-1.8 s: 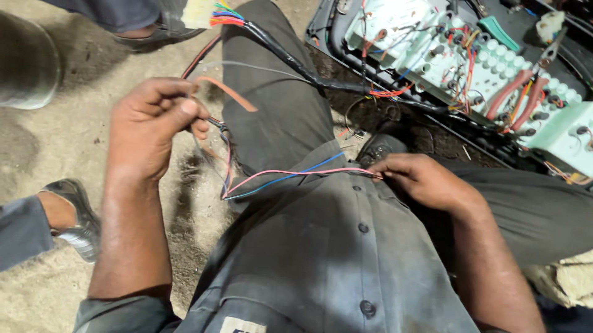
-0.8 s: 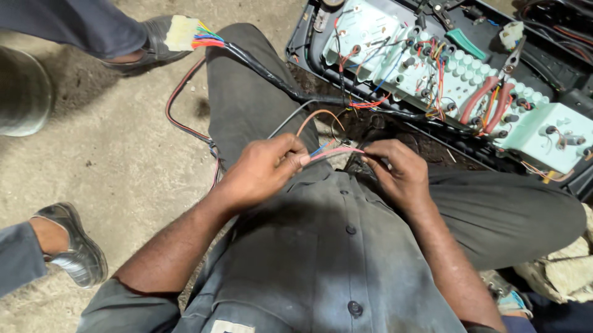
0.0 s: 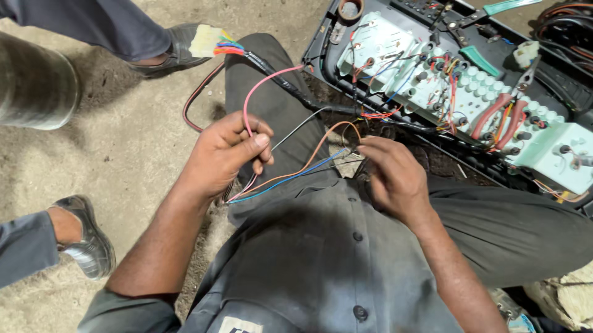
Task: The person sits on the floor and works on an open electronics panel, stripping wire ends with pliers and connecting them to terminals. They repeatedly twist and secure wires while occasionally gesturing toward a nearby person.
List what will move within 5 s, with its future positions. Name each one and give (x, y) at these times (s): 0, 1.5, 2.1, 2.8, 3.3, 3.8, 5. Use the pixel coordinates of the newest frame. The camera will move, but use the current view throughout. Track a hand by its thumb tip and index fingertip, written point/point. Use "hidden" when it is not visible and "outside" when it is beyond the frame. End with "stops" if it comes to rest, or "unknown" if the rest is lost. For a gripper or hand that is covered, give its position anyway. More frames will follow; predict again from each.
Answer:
black-red cable with loose coloured wire ends: (229, 197) (223, 169) (229, 160) (234, 155) (238, 151) (241, 156) (244, 157)
left hand: (264, 137)/(268, 135) (388, 141)/(393, 139) (398, 141)/(399, 141) (398, 113)/(404, 113) (411, 82)/(417, 77) (435, 72)/(434, 61) (429, 79)/(432, 75)
right hand: (369, 162)/(362, 146) (402, 147)/(400, 134) (405, 138)/(408, 133) (459, 109)/(459, 103) (420, 76)/(423, 81) (435, 79)/(431, 87) (437, 82)/(442, 77)

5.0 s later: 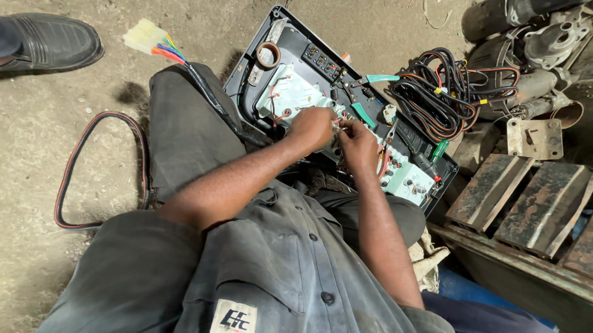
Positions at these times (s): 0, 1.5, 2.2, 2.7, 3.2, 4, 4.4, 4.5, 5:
black-red cable with loose coloured wire ends: (145, 194) (126, 221) (128, 220) (119, 220) stops
right hand: (337, 129)/(340, 124) (346, 118)/(342, 124) (341, 122)/(345, 121) (340, 124)/(342, 120) (345, 123)/(344, 125) (342, 128)/(343, 124) (343, 119)/(340, 127) stops

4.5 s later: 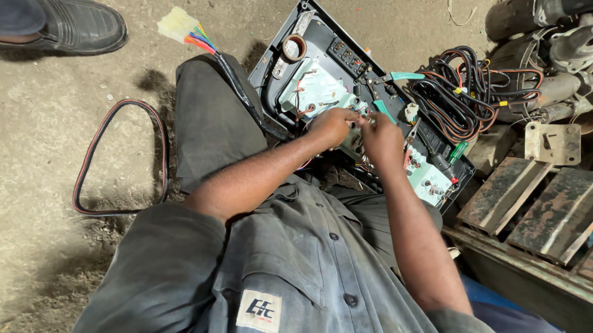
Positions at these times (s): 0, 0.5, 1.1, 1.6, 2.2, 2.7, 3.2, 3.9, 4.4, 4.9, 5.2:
black-red cable with loose coloured wire ends: (135, 212) (135, 212) (131, 212) (125, 213) (222, 193) (219, 190) (233, 179) (254, 172) (273, 169) stops
roll of black electrical tape: (294, 48) (294, 48) (294, 48) (294, 48) hidden hidden hidden (400, 117) (348, 116) (352, 119) (354, 116)
flat worn metal blade: (293, 45) (293, 45) (293, 45) (293, 45) (293, 45) (298, 38) (325, 34) (320, 42) stops
left hand: (343, 123)/(359, 118) (344, 123)/(358, 118) (349, 128)/(348, 124) (331, 95)/(330, 97) (290, 34)/(291, 20) (297, 46)/(293, 41) (329, 36)/(324, 25) (386, 156)/(390, 134) (347, 126)/(339, 116) (351, 126)/(352, 117) (358, 121)/(344, 116)
right hand: (364, 121)/(367, 121) (365, 119)/(358, 124) (366, 118)/(358, 124) (359, 113)/(358, 124) (353, 117)/(349, 121) (352, 113)/(349, 123) (352, 118)/(346, 124) (358, 107)/(359, 121) (358, 119)/(348, 118) stops

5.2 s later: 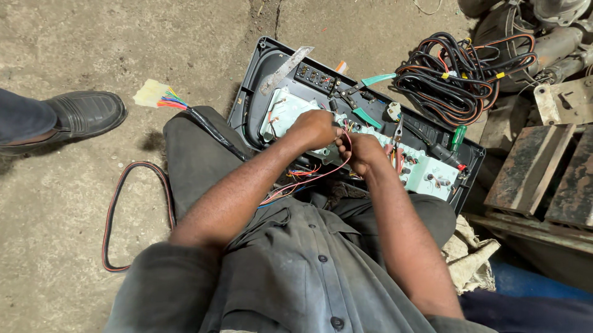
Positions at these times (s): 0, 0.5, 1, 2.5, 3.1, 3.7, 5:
black-red cable with loose coloured wire ends: (269, 199) (143, 264) (145, 264) (155, 263) (162, 262) stops
roll of black electrical tape: (336, 128) (336, 119) (335, 110) hidden hidden hidden hidden
left hand: (342, 132)/(328, 130) (340, 123)/(326, 126) (341, 119)/(332, 119) (344, 127)/(335, 125) (347, 121)/(336, 120) (345, 121)/(336, 119) (367, 120)/(367, 112)
right hand: (341, 130)/(334, 133) (345, 128)/(340, 133) (349, 123)/(346, 128) (348, 127)/(342, 128) (347, 132)/(349, 131) (346, 129)/(342, 136) (343, 130)/(349, 131)

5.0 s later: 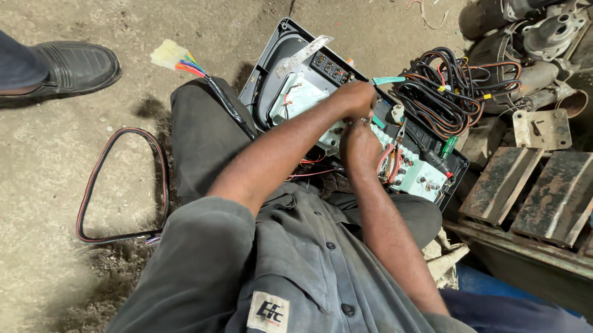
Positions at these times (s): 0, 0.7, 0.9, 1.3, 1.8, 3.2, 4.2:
black-red cable with loose coloured wire ends: (150, 236) (147, 234) (149, 234) (143, 234) (141, 234) (267, 181) (274, 176)
roll of black electrical tape: hidden hidden hidden (352, 131) hidden (331, 116) (345, 112)
left hand: (371, 118)/(372, 110) (351, 105)/(356, 103) (350, 99)/(351, 93) (353, 123)/(353, 130) (350, 123)/(350, 132) (333, 120)/(329, 109) (342, 117)/(350, 108)

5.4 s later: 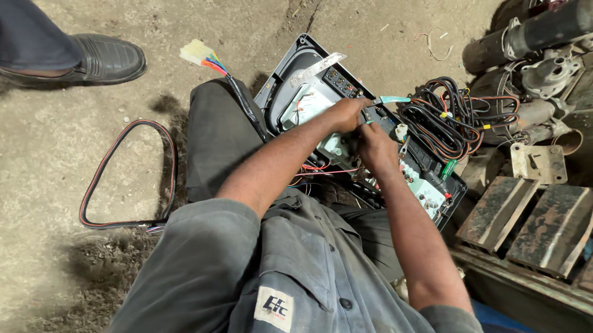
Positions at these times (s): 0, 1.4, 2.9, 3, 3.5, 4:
black-red cable with loose coloured wire ends: (153, 224) (155, 221) (141, 221) stops
roll of black electrical tape: (361, 117) (361, 134) (361, 131) (360, 133) (359, 131) (363, 135)
left hand: (359, 113)/(375, 100) (360, 131)/(368, 126) (356, 132)/(362, 127) (353, 128)/(363, 126) (359, 134)/(361, 131) (360, 135)/(360, 131)
right hand: (356, 138)/(358, 130) (361, 131)/(361, 124) (371, 136)/(373, 122) (371, 136)/(373, 121) (376, 132)/(373, 130) (370, 139)/(376, 129)

